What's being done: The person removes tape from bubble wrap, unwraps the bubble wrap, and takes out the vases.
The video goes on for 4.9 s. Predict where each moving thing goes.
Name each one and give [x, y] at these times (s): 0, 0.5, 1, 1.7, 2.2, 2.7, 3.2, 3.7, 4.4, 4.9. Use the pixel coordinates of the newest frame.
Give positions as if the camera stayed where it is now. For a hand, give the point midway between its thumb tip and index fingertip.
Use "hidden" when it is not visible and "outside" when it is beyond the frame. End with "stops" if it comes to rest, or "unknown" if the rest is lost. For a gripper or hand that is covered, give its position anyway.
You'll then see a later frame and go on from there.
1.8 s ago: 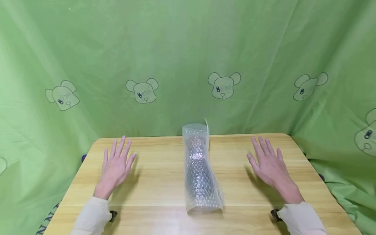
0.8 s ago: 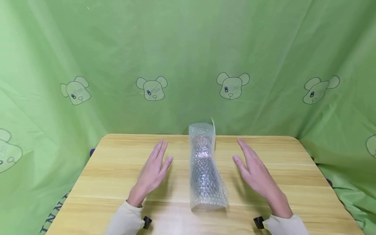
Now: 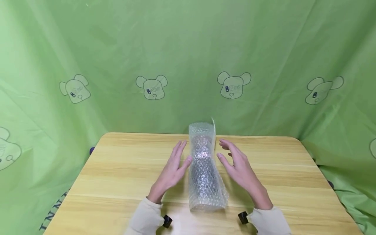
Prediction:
strip of clear tape: [205, 155] [205, 155] [205, 155] [204, 154] [203, 154] [205, 155] [208, 156] [214, 158] [231, 164] [234, 168]
left hand: [198, 148] [203, 154] [207, 158] stops
right hand: [228, 146] [218, 151] [213, 154] [211, 156] [211, 155] [213, 155] [217, 157] [224, 159] [240, 165] [244, 167]

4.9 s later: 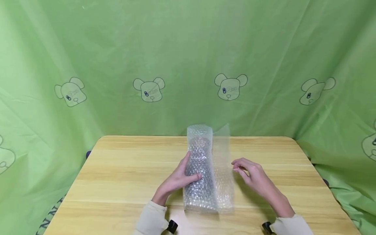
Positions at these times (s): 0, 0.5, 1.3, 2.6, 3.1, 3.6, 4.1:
strip of clear tape: [233, 168] [236, 172] [235, 176] hidden hidden hidden hidden
right hand: [242, 168] [246, 172] [253, 163] [227, 173] stops

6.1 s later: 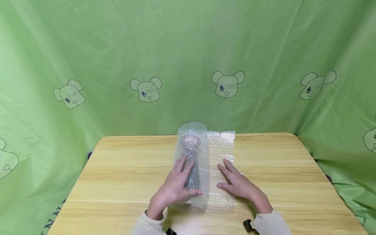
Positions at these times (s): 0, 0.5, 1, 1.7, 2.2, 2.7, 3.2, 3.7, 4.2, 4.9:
clear bubble wrap sheet: [199, 168] [198, 168] [194, 168] [187, 169] [185, 169] [182, 169] stops
left hand: [206, 174] [200, 171] [180, 164] [154, 168] [146, 172] [138, 159] [165, 158] [161, 163] [163, 170] [164, 174]

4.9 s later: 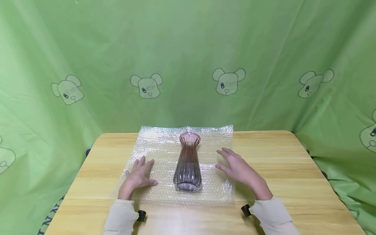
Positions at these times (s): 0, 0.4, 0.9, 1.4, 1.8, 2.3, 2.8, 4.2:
clear bubble wrap sheet: [179, 165] [179, 165] [179, 165] [180, 166] [180, 165] [180, 166] [182, 167] [183, 174]
ribbed pink and gray glass vase: [189, 163] [189, 163] [189, 163] [189, 163] [189, 164] [189, 163] [192, 158] [202, 138]
right hand: [226, 157] [232, 154] [230, 150] [211, 141] [202, 145] [197, 151] [200, 145] [213, 128]

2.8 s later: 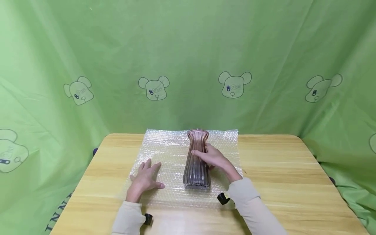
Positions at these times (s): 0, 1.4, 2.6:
clear bubble wrap sheet: [186, 168] [188, 176] [193, 187]
ribbed pink and gray glass vase: [197, 160] [208, 140] [205, 122]
left hand: [171, 174] [172, 176] [176, 185]
right hand: [206, 147] [219, 130] [214, 117]

